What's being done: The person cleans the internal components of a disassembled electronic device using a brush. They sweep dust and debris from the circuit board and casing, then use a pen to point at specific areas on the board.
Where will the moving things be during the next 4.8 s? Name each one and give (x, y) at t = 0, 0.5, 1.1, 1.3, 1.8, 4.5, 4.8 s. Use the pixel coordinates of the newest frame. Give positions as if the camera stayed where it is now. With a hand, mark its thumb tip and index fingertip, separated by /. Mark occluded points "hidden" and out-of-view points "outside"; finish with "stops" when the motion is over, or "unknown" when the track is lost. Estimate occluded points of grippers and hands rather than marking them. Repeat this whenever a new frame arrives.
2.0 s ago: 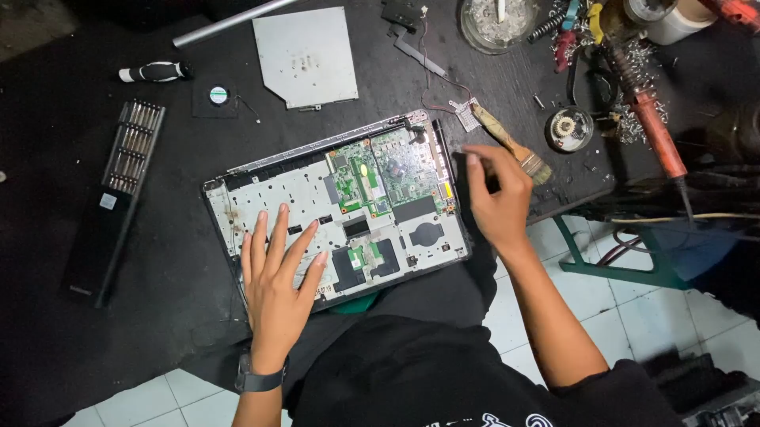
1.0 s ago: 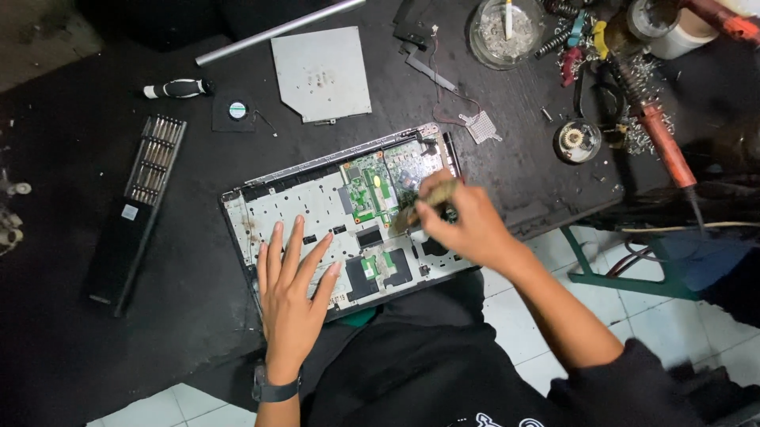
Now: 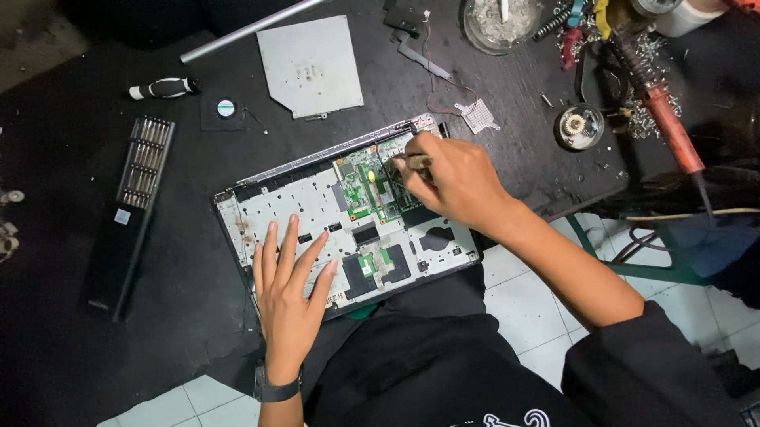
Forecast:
wooden-handled paintbrush: (412, 163) (419, 163) (357, 209) (348, 167) (341, 183) (398, 214) (416, 223)
right hand: (401, 163)/(417, 163) (407, 167)/(420, 172) (351, 225)/(354, 214) (342, 179)/(346, 169) (335, 193)/(336, 184) (384, 214)/(395, 227) (415, 210)/(430, 234)

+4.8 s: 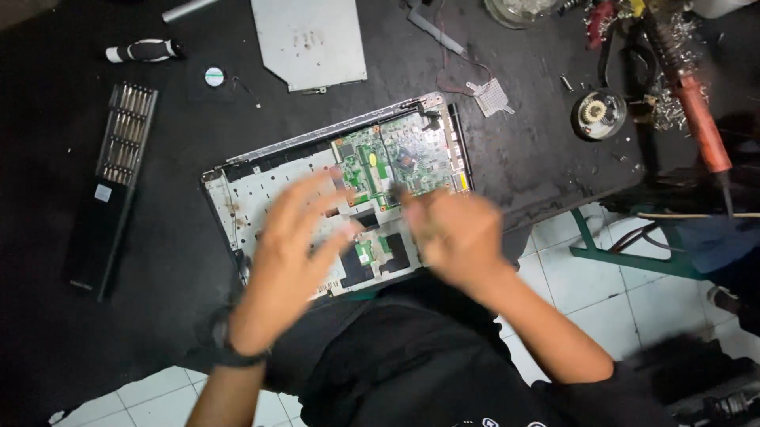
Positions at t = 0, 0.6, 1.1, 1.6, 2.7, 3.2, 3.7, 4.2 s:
wooden-handled paintbrush: (418, 213) (423, 134) (415, 198) (370, 151) (350, 146) (342, 147) (356, 144) (371, 132)
left hand: (359, 229)/(358, 201) (348, 189)/(336, 139) (345, 189)/(331, 140) (339, 190)/(328, 166) (332, 186)/(326, 167) (333, 185)/(323, 170) (331, 185)/(326, 164) (333, 185)/(328, 164)
right hand: (417, 199)/(433, 226) (409, 135)/(423, 149) (398, 187)/(419, 211) (355, 152)/(370, 159) (367, 154)/(360, 146) (371, 148)/(361, 154) (367, 159)/(358, 143) (378, 115)/(383, 113)

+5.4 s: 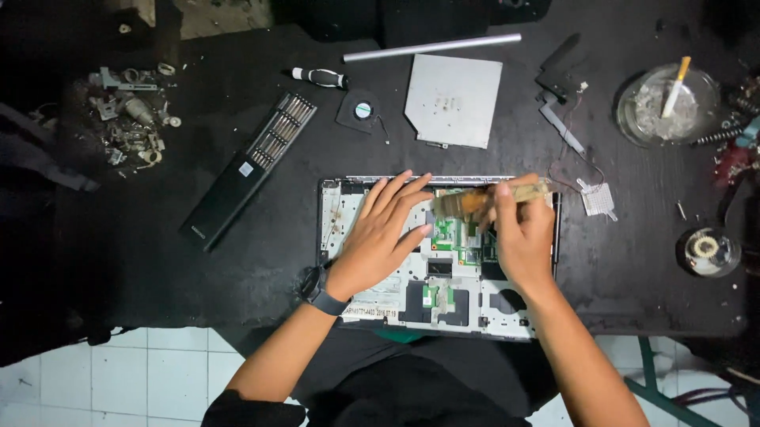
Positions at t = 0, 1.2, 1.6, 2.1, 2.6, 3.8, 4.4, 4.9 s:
wooden-handled paintbrush: (489, 198) (489, 208) (493, 195) (492, 202) (488, 209) (492, 212) (503, 200) (506, 207)
right hand: (507, 183)/(493, 193) (508, 188)/(496, 197) (507, 187)/(494, 197) (508, 190)/(495, 198) (500, 192)/(490, 201) (498, 197)/(490, 209) (519, 189)/(509, 195) (522, 192)/(510, 205)

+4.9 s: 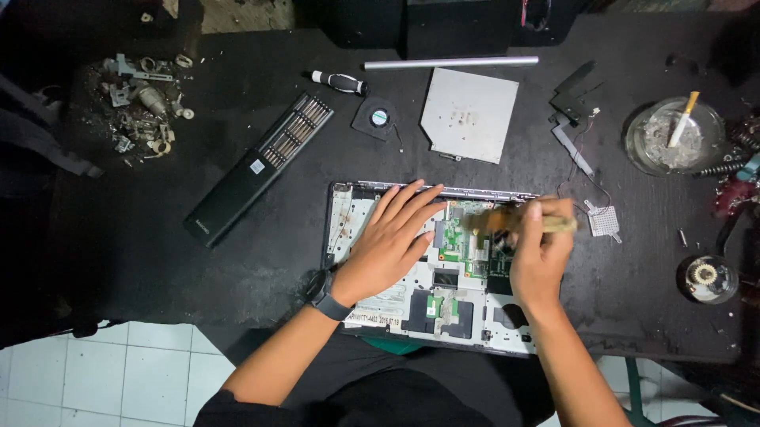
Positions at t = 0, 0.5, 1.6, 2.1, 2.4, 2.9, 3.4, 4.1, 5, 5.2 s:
wooden-handled paintbrush: (517, 222) (522, 249) (518, 192) (522, 205) (481, 241) (534, 226) (576, 273) (635, 220) (629, 257) (629, 269)
right hand: (534, 208)/(521, 220) (537, 216)/(516, 239) (470, 174)/(490, 223) (487, 176)/(493, 231) (459, 228)/(489, 277) (504, 207)/(509, 257) (553, 237)/(551, 285) (698, 180)/(652, 234) (690, 228)/(640, 264) (689, 240)/(639, 278)

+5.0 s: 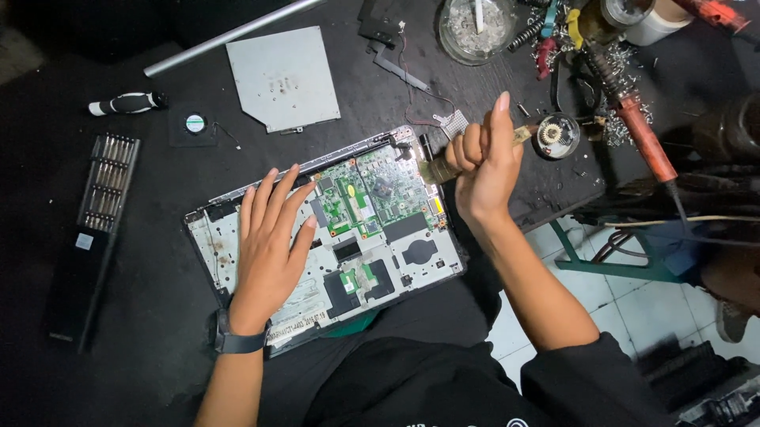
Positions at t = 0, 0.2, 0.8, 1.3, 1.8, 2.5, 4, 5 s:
wooden-handled paintbrush: (477, 153) (481, 163) (492, 197) (506, 211) (498, 202) (483, 165) (469, 124) (494, 170)
right hand: (508, 103)/(489, 154) (511, 115)/(492, 167) (524, 154)/(504, 204) (547, 160)/(528, 212) (541, 151)/(523, 198) (528, 112)/(505, 160) (503, 69)/(489, 126) (540, 118)/(515, 167)

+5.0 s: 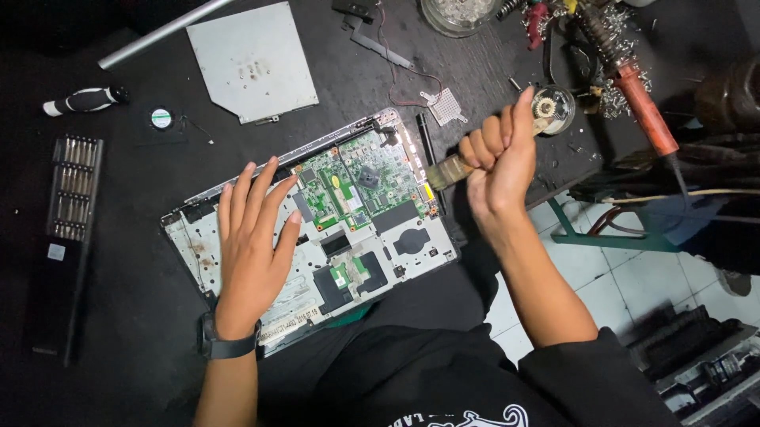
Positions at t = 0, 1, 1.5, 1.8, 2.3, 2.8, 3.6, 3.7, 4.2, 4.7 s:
wooden-handled paintbrush: (486, 152) (479, 115) (466, 91) (450, 94) (485, 168) (480, 151) (478, 147) (488, 169) (465, 130) (485, 180)
left hand: (300, 214)/(298, 179) (294, 216)/(299, 180) (293, 216)/(290, 172) (300, 218)/(288, 188) (295, 220)/(255, 266) (298, 217)/(257, 266) (296, 225)/(260, 254) (295, 225)/(263, 241) (271, 214)/(272, 206) (246, 215)/(277, 219)
right hand: (533, 92)/(508, 147) (516, 56)/(495, 108) (504, 28)/(487, 85) (485, 29)/(471, 92) (526, 111)/(502, 166) (520, 92)/(500, 148) (513, 91)/(493, 151) (525, 115)/(504, 170) (491, 73)/(473, 130) (521, 129)/(493, 181)

